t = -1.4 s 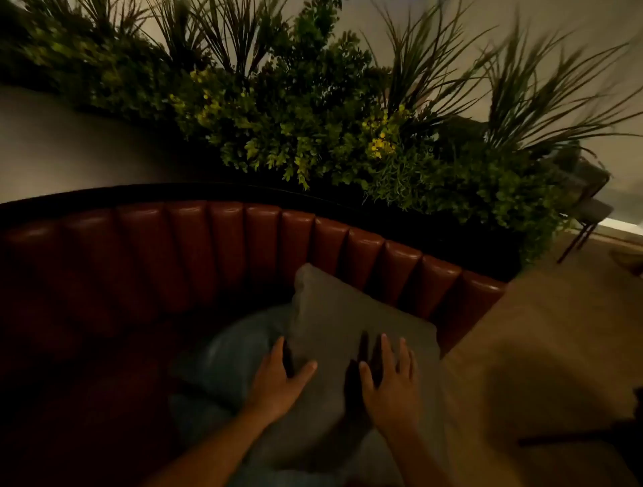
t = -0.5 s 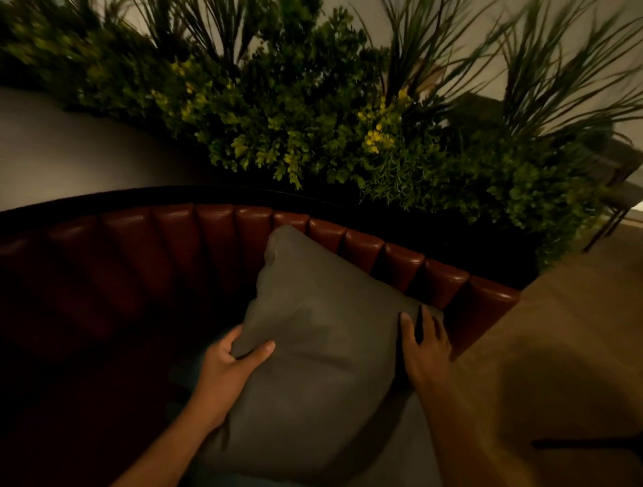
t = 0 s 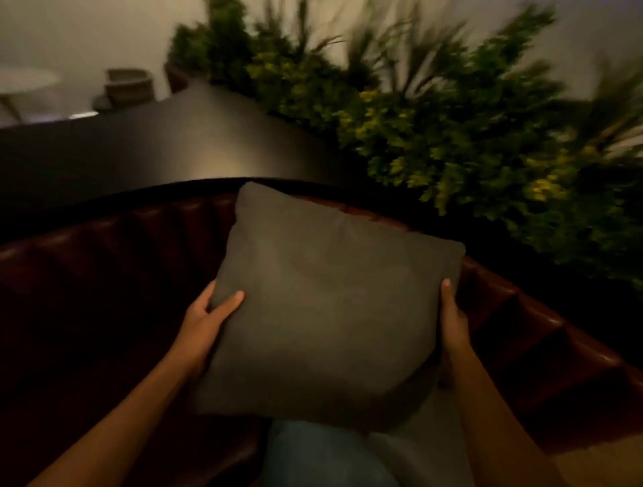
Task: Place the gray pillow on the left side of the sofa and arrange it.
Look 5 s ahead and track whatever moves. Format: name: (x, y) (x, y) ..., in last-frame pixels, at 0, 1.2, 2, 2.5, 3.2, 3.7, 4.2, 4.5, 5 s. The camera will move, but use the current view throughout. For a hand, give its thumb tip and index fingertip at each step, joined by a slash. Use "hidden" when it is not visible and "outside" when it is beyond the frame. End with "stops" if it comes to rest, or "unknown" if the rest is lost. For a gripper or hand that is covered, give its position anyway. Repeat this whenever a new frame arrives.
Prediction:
gray pillow: (332, 311) outside outside outside outside outside outside outside outside
left hand: (251, 295)/(243, 280) outside outside outside outside outside outside outside outside
right hand: (441, 278)/(434, 291) outside/(25, 406) outside outside outside outside outside/(8, 441) outside outside

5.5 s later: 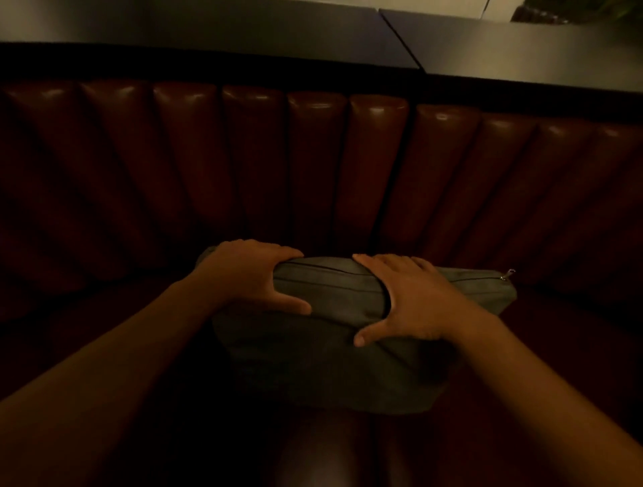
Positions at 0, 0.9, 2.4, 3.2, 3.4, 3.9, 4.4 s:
gray pillow: (347, 331) (329, 343) (337, 339) (331, 347) (334, 348) (327, 338) (346, 285)
left hand: (310, 308)/(304, 251) (278, 310)/(270, 273) (346, 316)/(339, 266) (245, 315)/(230, 291) (257, 307)/(233, 287) (331, 321)/(314, 255) (295, 273)/(279, 195)
right hand: (355, 337)/(357, 250) (355, 302)/(356, 266) (382, 297)/(401, 281) (431, 304)/(453, 309) (433, 306)/(459, 311) (459, 266)/(449, 272) (238, 187)/(300, 176)

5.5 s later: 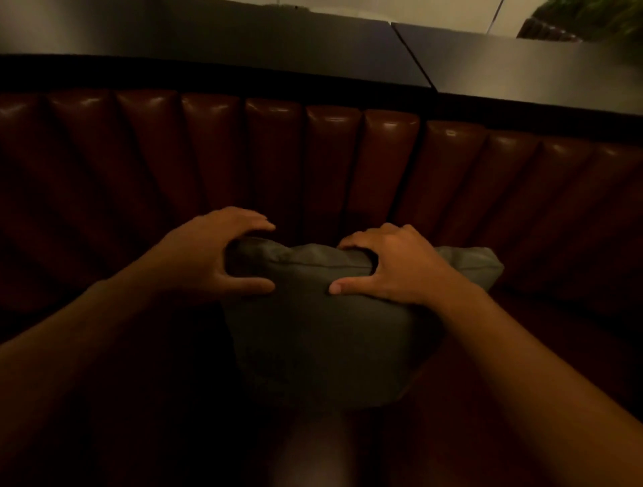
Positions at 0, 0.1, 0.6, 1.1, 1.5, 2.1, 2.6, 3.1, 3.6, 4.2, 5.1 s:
gray pillow: (337, 321) (337, 323) (341, 325) (316, 315) (278, 309) (4, 278) (0, 259) (16, 240) (9, 236) (9, 237) outside
left hand: (276, 284)/(276, 222) (314, 307)/(311, 224) (311, 281)/(289, 257) (253, 277)/(241, 246) (204, 268)/(201, 240) outside outside outside (11, 285)/outside (14, 282)/outside outside
right hand: (332, 285)/(336, 247) (328, 288)/(333, 249) (357, 276)/(391, 268) (370, 270)/(383, 240) (346, 269)/(369, 253) (104, 219)/(162, 204) (65, 207)/(110, 193) (55, 184)/(98, 163) (67, 279)/(48, 190) (73, 271)/(52, 186) (52, 267)/(45, 186)

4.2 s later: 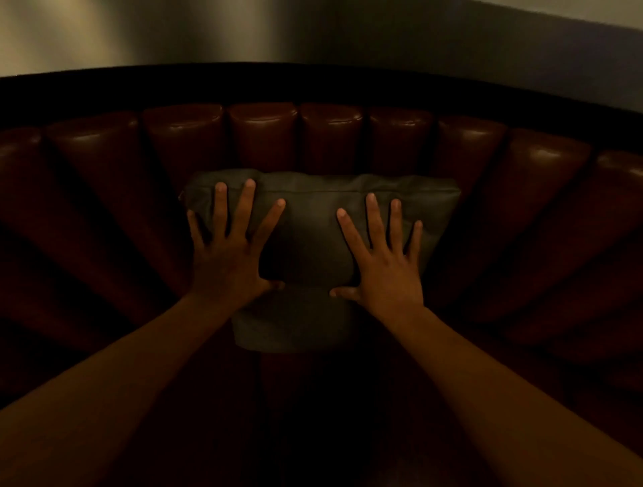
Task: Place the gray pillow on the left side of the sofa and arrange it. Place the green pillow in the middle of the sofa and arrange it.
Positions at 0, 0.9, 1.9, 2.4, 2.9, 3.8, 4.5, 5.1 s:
gray pillow: (311, 259) (306, 260) (290, 249) stops
left hand: (285, 294)/(275, 202) (272, 289)/(270, 207) (400, 317)/(406, 265) outside unknown
right hand: (332, 297)/(349, 210) (322, 291)/(347, 210) (463, 303)/(486, 259) outside unknown

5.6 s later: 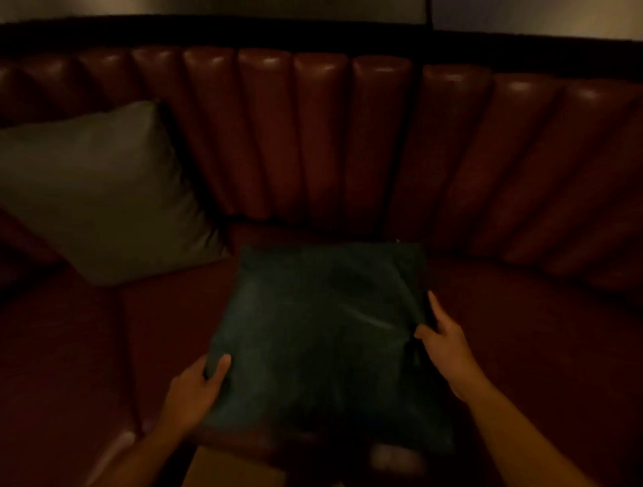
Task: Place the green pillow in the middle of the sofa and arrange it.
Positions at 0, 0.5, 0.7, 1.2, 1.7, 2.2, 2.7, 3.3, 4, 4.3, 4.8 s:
green pillow: (332, 336) (320, 366) (325, 366) (326, 369) (325, 366) (327, 306) (304, 267) (302, 271) (247, 252) (254, 250) (272, 237)
left hand: (232, 355)/(223, 355) (293, 345)/(278, 292) (299, 353)/(284, 298) (299, 349)/(285, 301) (295, 351)/(283, 304) (271, 256)/(248, 212) (242, 242)/(257, 194) (238, 221)/(229, 209) (136, 261)/(140, 217) (123, 235)/(139, 237) (171, 230)/(167, 182)
right hand: (413, 327)/(428, 287) (295, 326)/(314, 286) (296, 331)/(326, 290) (296, 334)/(323, 299) (370, 303)/(408, 321) (332, 213)/(351, 231) (242, 231)/(254, 174) (247, 218)/(278, 213) (259, 163)/(271, 159) (264, 156)/(266, 149) (131, 146)/(170, 139)

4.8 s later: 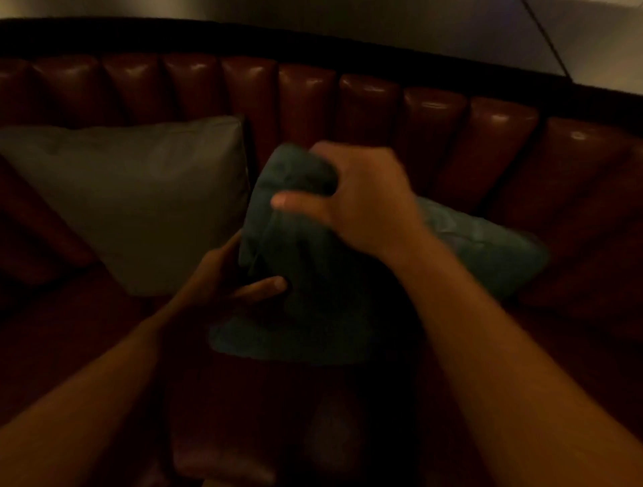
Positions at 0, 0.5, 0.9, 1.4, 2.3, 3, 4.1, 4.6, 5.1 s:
green pillow: (347, 276) (339, 305) (333, 310) (341, 315) (349, 329) (361, 318) (375, 297) (386, 302) (392, 257)
left hand: (288, 285)/(281, 226) (246, 317)/(242, 286) (322, 320)/(325, 251) (294, 301)/(291, 252) (288, 313)/(287, 269) (350, 285)/(332, 280) (339, 275)/(336, 203) (333, 274)/(324, 238) (339, 223)/(333, 188)
right hand: (273, 195)/(303, 184) (324, 308)/(329, 234) (333, 319)/(336, 249) (398, 288)/(414, 258) (410, 297)/(437, 282) (455, 252)/(477, 220) (410, 288)/(418, 216) (434, 245)/(468, 244) (446, 193)/(488, 202)

